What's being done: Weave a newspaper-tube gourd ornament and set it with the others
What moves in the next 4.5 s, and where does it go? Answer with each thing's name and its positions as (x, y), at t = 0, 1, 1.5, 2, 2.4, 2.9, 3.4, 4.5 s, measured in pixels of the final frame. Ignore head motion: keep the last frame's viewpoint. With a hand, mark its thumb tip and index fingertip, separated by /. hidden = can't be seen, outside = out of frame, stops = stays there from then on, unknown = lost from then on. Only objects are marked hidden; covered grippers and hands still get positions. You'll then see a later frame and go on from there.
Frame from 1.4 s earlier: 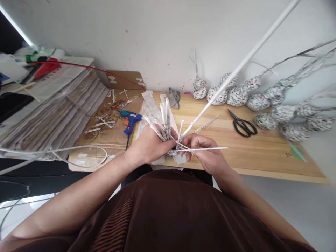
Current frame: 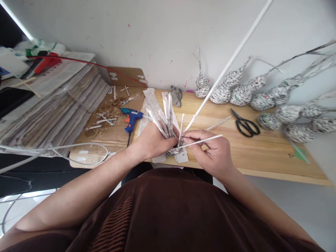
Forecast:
right hand: (187, 140)/(182, 138) (187, 145)/(184, 151) (184, 144)/(177, 147) (188, 140)/(183, 144) (184, 140)/(180, 146) (194, 140)/(187, 140) (194, 137)/(188, 136) (178, 145)/(168, 140)

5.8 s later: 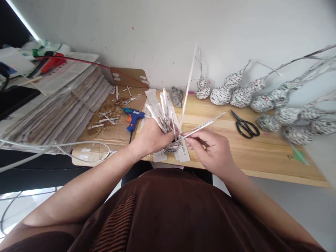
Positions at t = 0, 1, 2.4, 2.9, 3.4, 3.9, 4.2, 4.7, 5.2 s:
partly woven newspaper-tube gourd with loose spokes: (172, 143) (171, 143) (167, 145) stops
left hand: (176, 132)/(176, 133) (174, 131)/(176, 132) (170, 132)/(173, 131) (171, 131)/(174, 132) (169, 132)/(172, 131) (169, 133)/(173, 132) stops
right hand: (188, 139)/(184, 138) (181, 138)/(179, 142) (181, 141)/(170, 147) (183, 140)/(179, 149) (178, 137)/(174, 144) (181, 143)/(177, 147) (180, 146)/(173, 150) (169, 149)/(174, 152) (171, 149)/(173, 148)

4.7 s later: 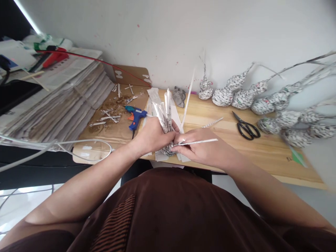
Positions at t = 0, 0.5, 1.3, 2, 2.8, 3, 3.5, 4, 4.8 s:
partly woven newspaper-tube gourd with loose spokes: (169, 146) (169, 146) (172, 145) (173, 145) (175, 146) (175, 147) (177, 145) stops
left hand: (173, 134)/(178, 134) (173, 135)/(178, 136) (177, 134)/(175, 134) (174, 135)/(176, 138) (173, 140)/(178, 143) (172, 142)/(180, 144) (175, 135)/(179, 134) (175, 136)/(178, 137) (180, 134)/(178, 135)
right hand: (173, 148)/(178, 151) (175, 148)/(177, 148) (183, 145)/(183, 138) (182, 146)/(185, 148) (184, 144)/(185, 144) (183, 143)/(185, 143) (182, 128)/(184, 130) (185, 135)/(189, 137) (185, 153)/(184, 149)

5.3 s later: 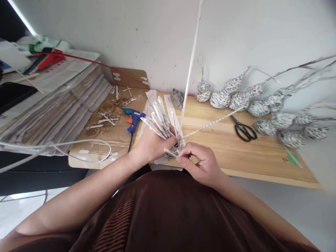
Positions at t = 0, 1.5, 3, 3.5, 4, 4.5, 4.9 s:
left hand: (177, 137)/(176, 137) (177, 137)/(177, 138) (179, 137)/(182, 139) (178, 138)/(180, 140) (176, 137)/(180, 138) (177, 135)/(179, 136) (180, 136)/(181, 138)
right hand: (177, 159)/(180, 162) (180, 162)/(179, 152) (183, 148)/(183, 153) (184, 154)/(178, 156) (177, 148)/(179, 150) (179, 149)/(176, 150) (187, 148)/(180, 150)

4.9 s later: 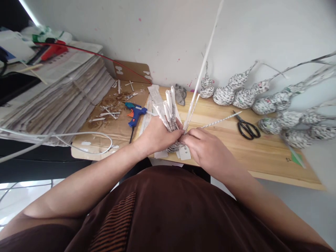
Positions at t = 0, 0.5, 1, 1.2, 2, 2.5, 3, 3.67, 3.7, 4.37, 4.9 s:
partly woven newspaper-tube gourd with loose spokes: (175, 143) (175, 143) (176, 142) (176, 139) (174, 139) (176, 140) (175, 138) (173, 137) (174, 137) (175, 132) (173, 135)
left hand: (181, 130)/(182, 133) (181, 129)/(181, 132) (182, 130)/(182, 132) (179, 127)/(180, 130) (172, 124)/(171, 125) (174, 131)/(179, 131) (176, 128)/(176, 128) (176, 131)/(176, 135) (175, 131)/(176, 135) (176, 130)/(177, 132) (174, 129)/(172, 129)
right hand: (188, 143)/(180, 145) (183, 138)/(181, 141) (180, 147)/(179, 145) (183, 144)/(178, 140) (179, 139)/(185, 133) (182, 137)/(182, 130) (185, 135)/(184, 133) (182, 132)/(181, 132) (183, 132)/(182, 132) (183, 131)/(183, 134) (177, 134)/(177, 132)

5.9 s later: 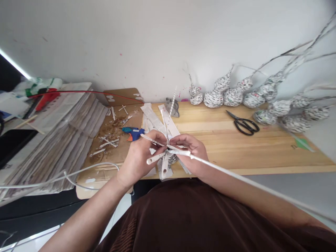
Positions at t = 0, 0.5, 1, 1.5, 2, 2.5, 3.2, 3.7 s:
left hand: (165, 148)/(165, 144) (165, 147)/(168, 146) (163, 145)/(165, 145) (163, 148)/(167, 148) (162, 150)/(161, 145) (163, 151)/(165, 149) (160, 153)/(162, 151) (159, 153)/(158, 154)
right hand: (168, 148)/(172, 144) (173, 150)/(170, 145) (170, 146)/(167, 143) (166, 144)/(166, 144) (166, 153)/(167, 147) (168, 151)/(169, 153) (161, 148)/(161, 146) (161, 150)/(164, 148)

